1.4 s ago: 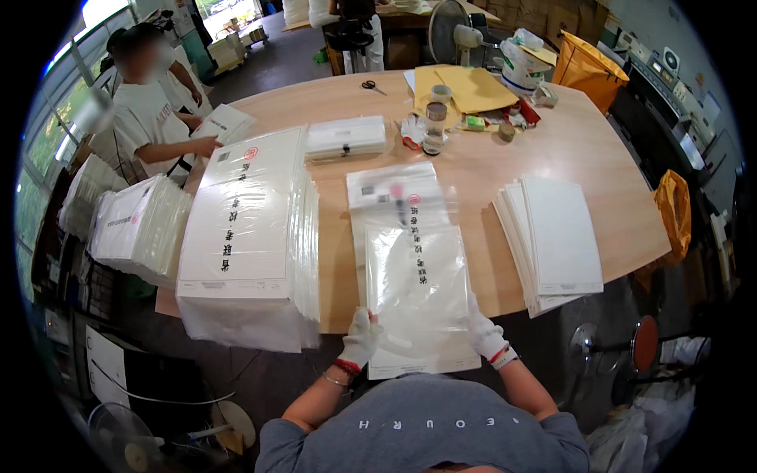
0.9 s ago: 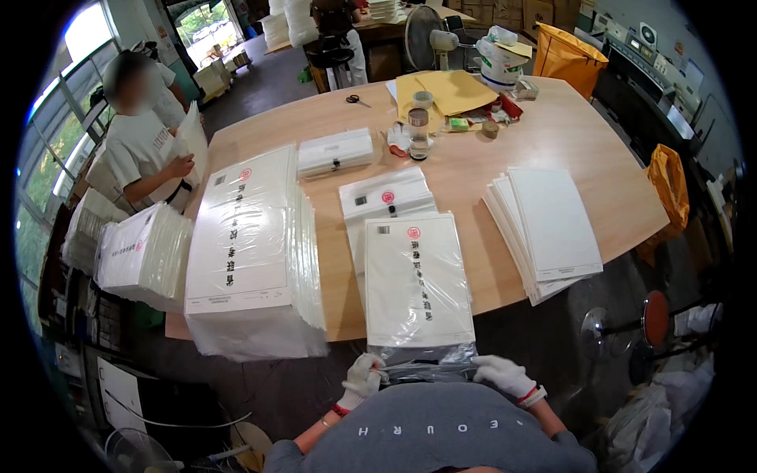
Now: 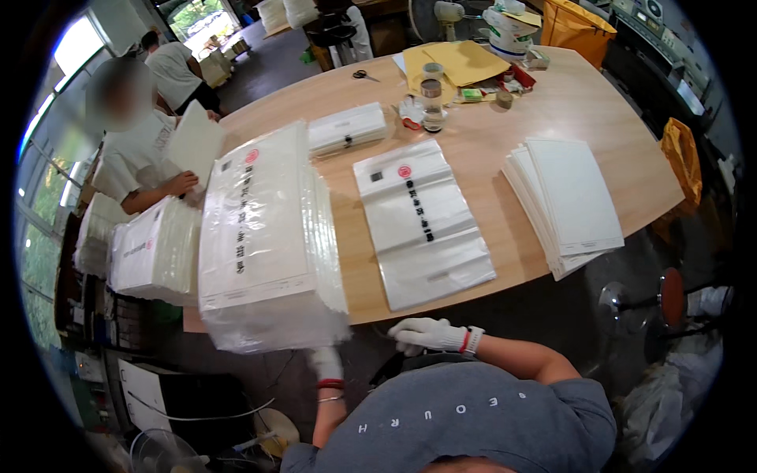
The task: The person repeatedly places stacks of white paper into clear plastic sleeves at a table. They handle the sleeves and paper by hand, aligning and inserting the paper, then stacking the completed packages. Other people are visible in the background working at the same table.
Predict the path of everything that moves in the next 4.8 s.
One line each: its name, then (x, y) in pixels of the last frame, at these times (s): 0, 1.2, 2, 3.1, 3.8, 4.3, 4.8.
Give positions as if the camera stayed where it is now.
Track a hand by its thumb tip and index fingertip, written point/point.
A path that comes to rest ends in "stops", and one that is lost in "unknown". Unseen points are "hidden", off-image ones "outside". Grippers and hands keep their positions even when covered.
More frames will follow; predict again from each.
clear printed plastic sleeve: (422, 222) (425, 211) (428, 223) (441, 219) (446, 289) (444, 277) (253, 228)
white paper sheets: (574, 195) (574, 195) (549, 246) (447, 257) (445, 283) (444, 269) (252, 213)
left hand: (324, 335)/(321, 329) (447, 208)/(441, 195) (520, 277)/(521, 275) (457, 263)/(461, 246) (405, 356)/(402, 352) (430, 341)/(426, 341) (197, 321)/(202, 316)
right hand: (399, 335)/(392, 335) (434, 241)/(435, 231) (527, 311)/(528, 302) (487, 223)/(495, 216) (494, 357)/(497, 330) (483, 321)/(474, 310) (314, 323)/(306, 323)

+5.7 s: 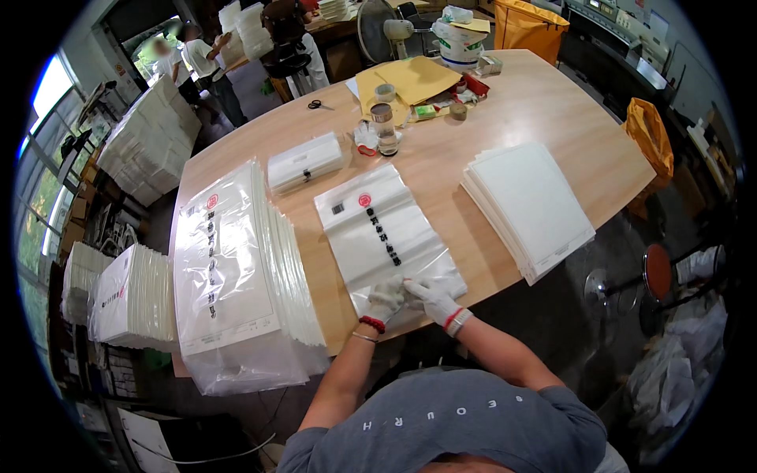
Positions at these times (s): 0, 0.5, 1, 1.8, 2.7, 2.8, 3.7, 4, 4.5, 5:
clear printed plastic sleeve: (387, 245) (392, 242) (409, 244) (397, 259) (404, 247) (407, 255) (417, 294) (416, 299) (224, 274) (223, 268)
white paper sheets: (535, 206) (535, 206) (540, 205) (513, 247) (422, 288) (419, 293) (415, 284) (415, 289) (221, 259) (222, 258)
clear printed plastic sleeve: hidden hidden hidden hidden (349, 224) (349, 224) (349, 224) (349, 224) (349, 224) (385, 252)
left hand: (404, 284)/(401, 286) (397, 228)/(393, 214) (414, 278)/(409, 264) (487, 343)/(489, 295) (377, 283)/(368, 268) (369, 293)/(361, 278) (384, 370)/(381, 374) (406, 367)/(407, 366) (194, 370)/(193, 361) (414, 293)/(406, 292)
right hand: (410, 284)/(407, 291) (408, 264)/(411, 256) (541, 265)/(549, 242) (492, 303)/(496, 290) (453, 250)/(457, 240) (458, 258)/(464, 237) (487, 349)/(484, 335) (462, 325)/(452, 321) (294, 357)/(291, 364) (445, 340)/(441, 339)

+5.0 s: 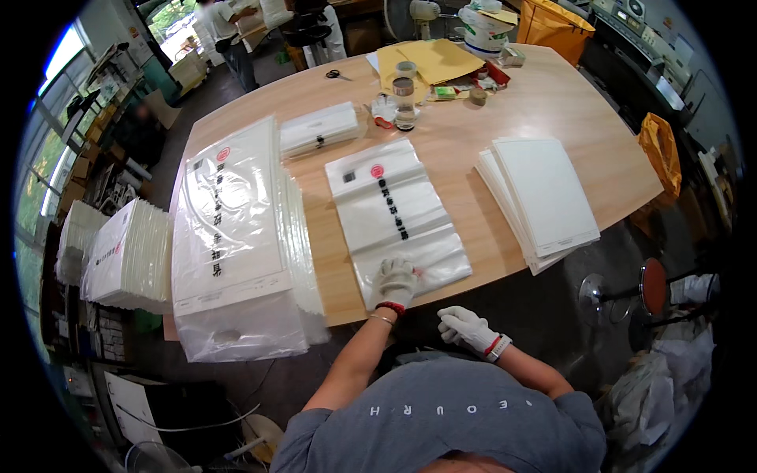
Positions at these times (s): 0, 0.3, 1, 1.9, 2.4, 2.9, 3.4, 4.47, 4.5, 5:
clear printed plastic sleeve: (396, 221) (399, 216) (396, 216) (410, 224) (390, 221) (414, 210) (418, 247) (262, 214) (245, 215) (225, 223)
white paper sheets: (546, 195) (546, 195) (546, 195) (520, 266) (475, 256) (425, 259) (423, 278) (260, 189) (243, 190) (226, 213)
left hand: (417, 269)/(409, 268) (410, 259)/(404, 264) (417, 222)/(408, 201) (482, 295)/(486, 286) (396, 235)/(376, 214) (431, 264)/(430, 243) (381, 296)/(373, 289) (211, 354)/(226, 350) (185, 345)/(199, 344) (378, 325)/(377, 320)
right hand: (445, 320)/(440, 318) (422, 269)/(414, 275) (430, 271)/(422, 261) (562, 275)/(550, 278) (493, 302)/(497, 284) (457, 227)/(469, 215) (470, 281)/(473, 253) (368, 282)/(351, 279) (343, 283)/(325, 282) (416, 324)/(411, 320)

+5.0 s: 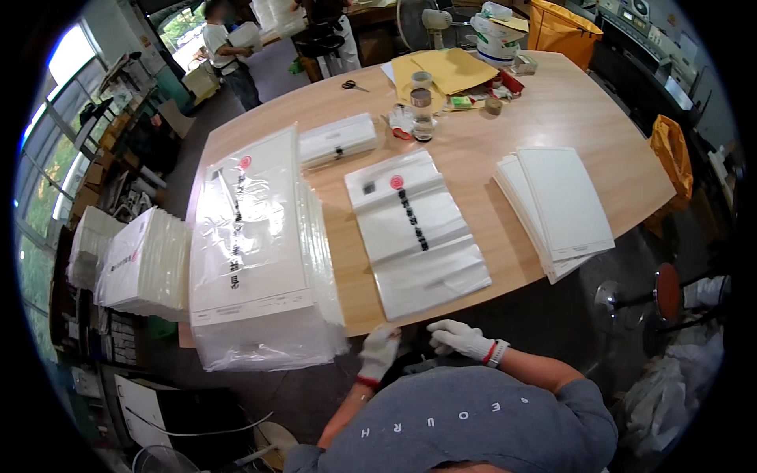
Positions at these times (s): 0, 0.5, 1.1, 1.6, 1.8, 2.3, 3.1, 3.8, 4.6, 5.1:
clear printed plastic sleeve: (415, 233) (426, 224) (422, 213) (420, 225) (422, 223) (431, 227) (451, 231) (439, 240) (433, 228) (452, 299)
white paper sheets: (564, 202) (564, 202) (564, 202) (564, 202) (564, 202) (564, 202) (572, 221) (525, 261) (446, 281) (450, 290)
left hand: (398, 334)/(397, 330) (432, 269)/(425, 271) (435, 283)/(435, 280) (441, 283)/(434, 285) (437, 276)/(429, 283) (435, 209)/(429, 195) (524, 276)/(531, 277) (448, 247)/(438, 218) (406, 267)/(400, 260) (413, 368)/(413, 358)
right hand: (437, 334)/(431, 330) (450, 287)/(438, 290) (466, 273)/(469, 260) (478, 314)/(475, 312) (447, 280)/(439, 284) (427, 249)/(429, 238) (556, 263)/(560, 263) (523, 312)/(527, 295) (486, 258)/(493, 238) (495, 356)/(500, 327)

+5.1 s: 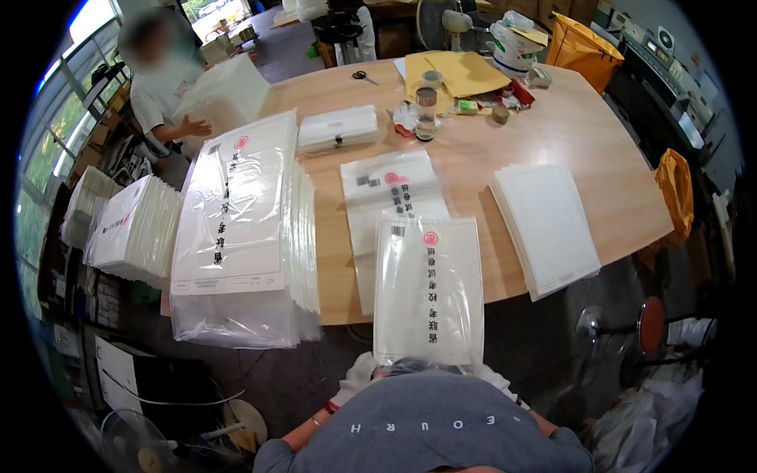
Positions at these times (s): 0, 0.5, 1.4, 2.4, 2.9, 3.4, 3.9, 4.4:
clear printed plastic sleeve: (428, 300) (428, 274) (231, 215) stops
white paper sheets: (428, 292) (428, 266) (232, 204) stops
clear printed plastic sleeve: (396, 207) (396, 207) (396, 207) (437, 245) (458, 252) (424, 252) (409, 238) (421, 234)
white paper sheets: (550, 228) (550, 228) (550, 228) (550, 228) (551, 225) (509, 292) (465, 288) (425, 276)
left hand: (383, 365)/(384, 355) (403, 338)/(403, 334) (395, 324)/(393, 316) (439, 240)/(439, 217) (460, 305)/(465, 288) (475, 325)/(477, 310) (421, 259)/(418, 240) (423, 280)/(427, 267)
right hand: (466, 363)/(474, 335) (479, 322)/(468, 315) (442, 336)/(438, 332) (419, 264)/(419, 255) (539, 279)/(547, 266) (551, 305)/(536, 304) (493, 336)/(495, 318) (464, 248)/(478, 239)

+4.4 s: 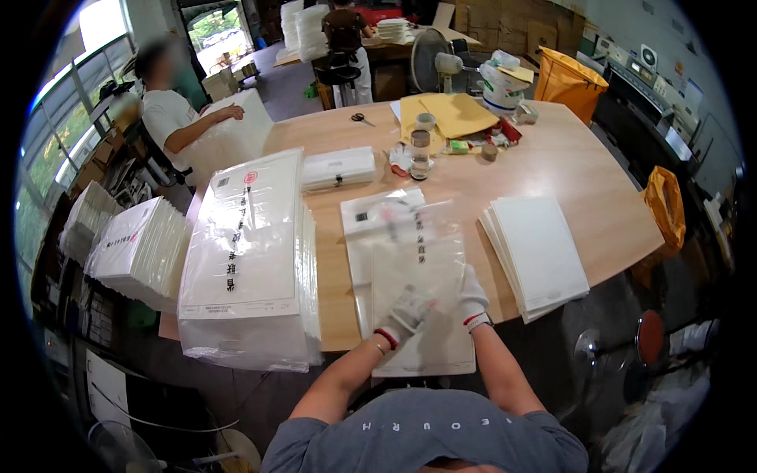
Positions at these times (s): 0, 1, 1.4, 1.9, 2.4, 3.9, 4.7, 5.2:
clear printed plastic sleeve: (416, 266) (418, 307) (344, 254) (242, 241) stops
white paper sheets: (421, 307) (417, 299) (342, 226) (243, 232) stops
clear printed plastic sleeve: (364, 231) (364, 231) (364, 231) (364, 231) (399, 260) (412, 261) (408, 269) (403, 264)
white paper sheets: (539, 252) (539, 252) (539, 252) (539, 252) (539, 252) (542, 248) (510, 304) (476, 356)
left hand: (419, 310)/(422, 297) (384, 368)/(385, 368) (281, 368)/(304, 373) (243, 361)/(245, 352) (409, 304)/(403, 306) (493, 325)/(499, 317) (433, 313)/(427, 294) (421, 255)/(423, 247)
right hand: (457, 278)/(470, 270) (485, 372)/(481, 358) (410, 301)/(400, 297) (351, 359)/(343, 353) (446, 352)/(440, 352) (529, 293)/(533, 291) (500, 336)/(506, 326) (497, 379)/(496, 369)

